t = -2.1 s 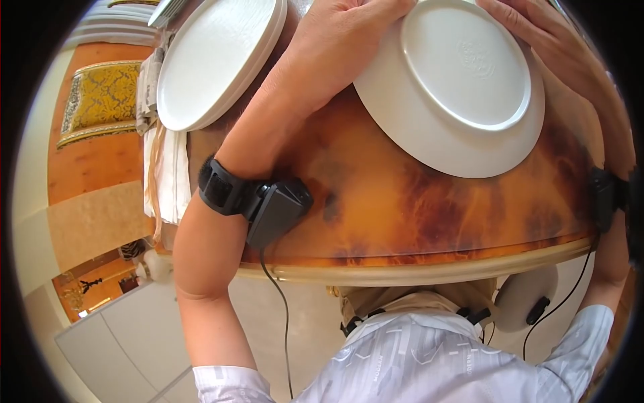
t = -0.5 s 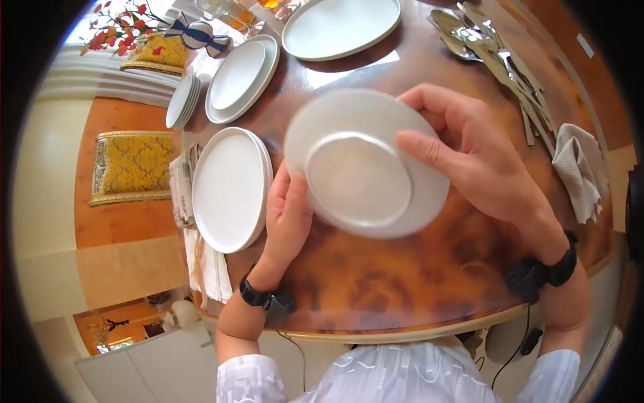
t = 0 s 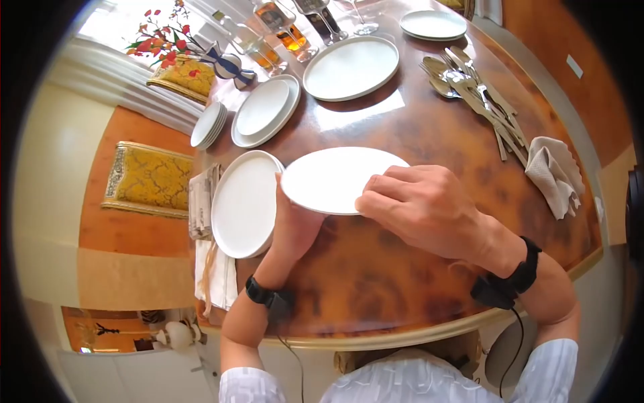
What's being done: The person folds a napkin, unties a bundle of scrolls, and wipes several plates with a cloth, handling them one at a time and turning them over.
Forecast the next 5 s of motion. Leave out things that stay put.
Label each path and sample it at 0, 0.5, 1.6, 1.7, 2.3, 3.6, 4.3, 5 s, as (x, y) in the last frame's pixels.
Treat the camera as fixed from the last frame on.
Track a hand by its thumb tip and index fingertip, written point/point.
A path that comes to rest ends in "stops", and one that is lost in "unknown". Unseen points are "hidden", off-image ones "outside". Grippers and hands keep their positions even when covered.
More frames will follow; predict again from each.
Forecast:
small white plate: (344, 180) (359, 188) (360, 182) (362, 183) (248, 107) (256, 107) stops
beige wiping cloth: (554, 175) (554, 175) (347, 150) (364, 127) (382, 129) (381, 128) (383, 142) (387, 142)
left hand: (279, 172)/(328, 161) (322, 189)/(330, 170) (316, 182)/(330, 171) (317, 182)/(330, 170) (225, 127)/(233, 120) (252, 258)/(255, 256) (247, 281)/(250, 279) (224, 249)/(234, 257)
right hand: (375, 212)/(377, 205) (389, 181)/(400, 177) (353, 163)/(336, 153) (376, 144)/(365, 130) (390, 133)/(386, 121) (390, 136)/(382, 121) (389, 155)/(389, 137) (393, 157)/(397, 141)

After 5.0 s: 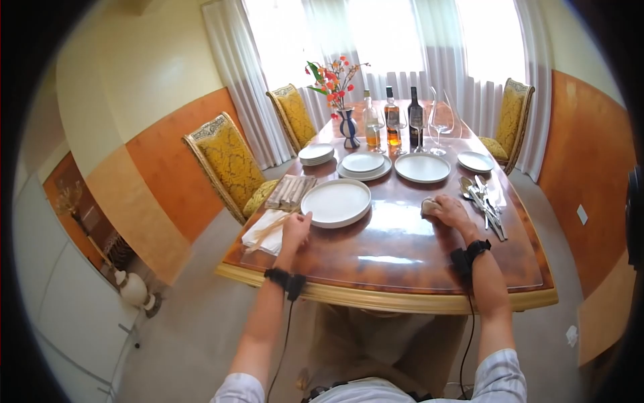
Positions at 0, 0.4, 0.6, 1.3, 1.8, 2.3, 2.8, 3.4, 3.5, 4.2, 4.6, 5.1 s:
small white plate: (475, 160) (475, 160) (475, 160) (475, 160) (475, 160) (475, 160) (475, 160) (475, 161) (472, 160) (394, 199) (398, 210) (397, 210)
beige wiping cloth: (430, 208) (429, 208) (428, 209) (429, 208) (425, 208) (426, 207) (431, 205) (431, 205) (431, 205) (433, 211) (418, 206) (412, 213)
left hand: (312, 214)/(308, 226) (304, 212)/(301, 224) (304, 213)/(302, 224) (313, 211)/(306, 223) (322, 200)/(316, 213) (402, 230)/(396, 232) (403, 223)/(398, 226) (401, 221)/(397, 227) (400, 221)/(398, 226) (377, 202)/(384, 204) (382, 208)/(387, 211) (383, 207)/(389, 214)
right hand: (432, 210)/(436, 205) (433, 211)/(437, 207) (433, 212)/(437, 206) (435, 210)/(436, 205) (427, 208)/(426, 204) (428, 201)/(432, 193) (489, 164)/(497, 174) (491, 166)/(493, 171) (489, 165)/(491, 171) (436, 206)/(436, 201) (428, 192)/(425, 189) (416, 207)/(429, 192)

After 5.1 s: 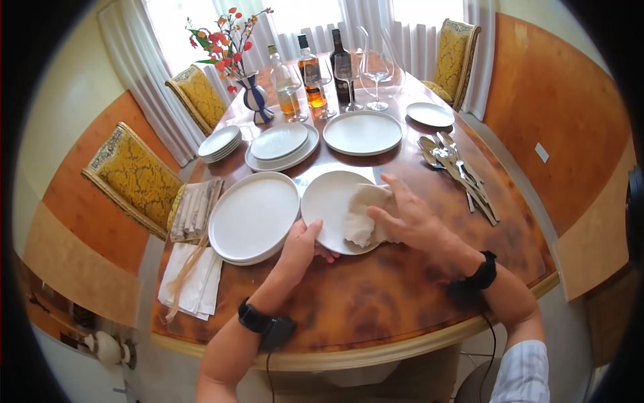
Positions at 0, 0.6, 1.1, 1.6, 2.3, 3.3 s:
small white plate: (341, 212) (348, 213) (361, 231) (351, 220) (350, 188) (329, 136)
beige wiping cloth: (366, 215) (361, 224) (365, 192) (401, 183) (402, 175) (410, 201)
left hand: (319, 217)/(330, 221) (321, 218)/(335, 226) (318, 216)/(331, 223) (311, 209)/(327, 210) (338, 234)/(344, 220) (324, 163)/(318, 156)
right hand: (373, 209)/(387, 177) (359, 242)/(344, 213) (377, 210)/(365, 202) (400, 179)/(394, 184) (399, 169)/(396, 159) (409, 193)/(407, 189)

